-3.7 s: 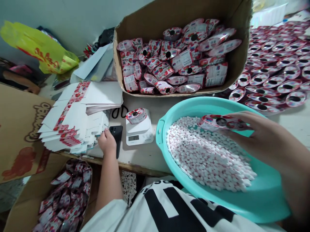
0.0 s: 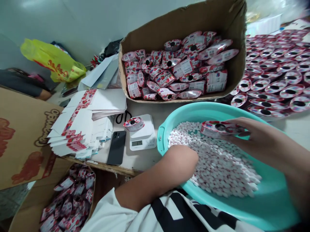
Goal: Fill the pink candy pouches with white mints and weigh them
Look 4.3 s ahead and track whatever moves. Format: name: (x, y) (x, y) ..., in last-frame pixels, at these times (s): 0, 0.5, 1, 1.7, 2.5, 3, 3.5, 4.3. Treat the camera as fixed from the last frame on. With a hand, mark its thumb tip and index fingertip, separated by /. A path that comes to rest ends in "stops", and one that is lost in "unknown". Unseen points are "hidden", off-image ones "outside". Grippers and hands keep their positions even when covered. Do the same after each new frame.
pink candy pouch: (134, 124) (134, 124) (134, 124) (134, 124) (134, 124) (134, 124) (134, 124) (160, 117)
left hand: (188, 163)/(187, 169) (189, 163)/(188, 168) (159, 135)/(159, 136) (132, 122)/(134, 119) (113, 129)/(113, 126) (115, 129)/(113, 124) (135, 130)/(127, 120) (156, 122)/(154, 114)

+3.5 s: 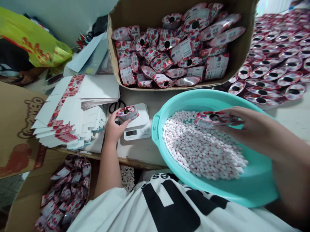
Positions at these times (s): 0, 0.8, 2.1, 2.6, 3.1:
pink candy pouch: (127, 113) (154, 105) (130, 111) stops
left hand: (129, 120)/(120, 110) (150, 110)/(148, 102) (130, 117)/(124, 110) (121, 117)/(114, 107) (131, 120)/(126, 111)

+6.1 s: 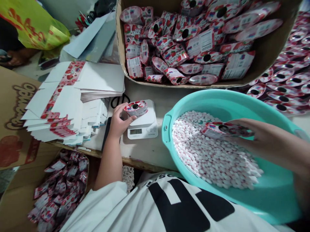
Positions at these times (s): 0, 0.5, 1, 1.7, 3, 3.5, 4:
pink candy pouch: (136, 108) (136, 105) (174, 103) (132, 107) (148, 91) outside outside
pink candy pouch: hidden (225, 130) (223, 130) (222, 130) (207, 126) (201, 123) (195, 120)
left hand: (136, 116)/(129, 104) (135, 111)/(130, 105) (167, 111)/(167, 101) (134, 113)/(128, 105) (150, 98)/(145, 85) outside outside

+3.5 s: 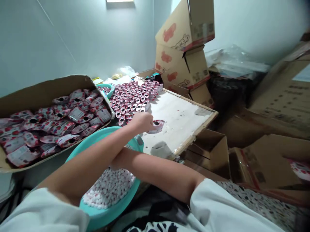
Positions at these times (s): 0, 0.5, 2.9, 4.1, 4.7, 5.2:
pink candy pouch: (110, 156) (107, 157) (30, 204) stops
pink candy pouch: hidden hidden (88, 157) (91, 160) (91, 168) (86, 168)
left hand: (154, 126)/(149, 126) (124, 147)/(120, 132) (88, 166)/(86, 158) (90, 171)/(86, 164) (87, 178)/(87, 171) (85, 177)/(85, 169)

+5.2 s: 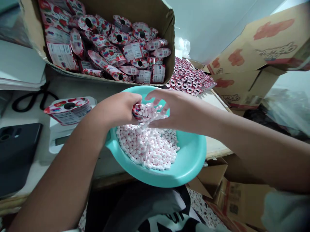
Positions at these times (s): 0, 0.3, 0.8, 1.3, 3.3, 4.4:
pink candy pouch: (142, 112) (145, 111) (142, 113) (144, 112) (144, 110) (138, 95)
left hand: (139, 121)/(138, 113) (137, 120)/(136, 111) (135, 121)/(134, 114) (137, 121)/(135, 112) (140, 118)/(136, 110) (144, 102)/(141, 98)
right hand: (151, 124)/(147, 100) (155, 164)/(148, 128) (151, 134)/(148, 127) (162, 160)/(154, 138) (157, 123)/(156, 117) (142, 113)/(128, 96)

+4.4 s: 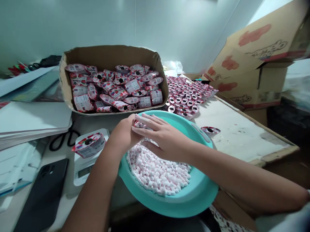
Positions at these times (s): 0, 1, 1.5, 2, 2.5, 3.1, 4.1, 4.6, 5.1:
pink candy pouch: (89, 145) (89, 145) (90, 131) (176, 117) (163, 129) (160, 118) (162, 113) stops
pink candy pouch: (139, 124) (91, 113) (64, 124) (80, 143) stops
left hand: (146, 129)/(143, 125) (104, 127)/(88, 117) (79, 134)/(64, 130) (87, 146)/(76, 133) (43, 125)/(45, 123) (64, 125)/(69, 125) (75, 130)/(74, 129) (153, 157)/(157, 155) unknown
right hand: (145, 141)/(131, 128) (132, 121)/(128, 118) (100, 135)/(93, 129) (175, 122)/(169, 106) (165, 132)/(164, 133) (158, 122)/(157, 115) (160, 113)/(162, 104) (159, 113)/(161, 106) (160, 114)/(160, 107)

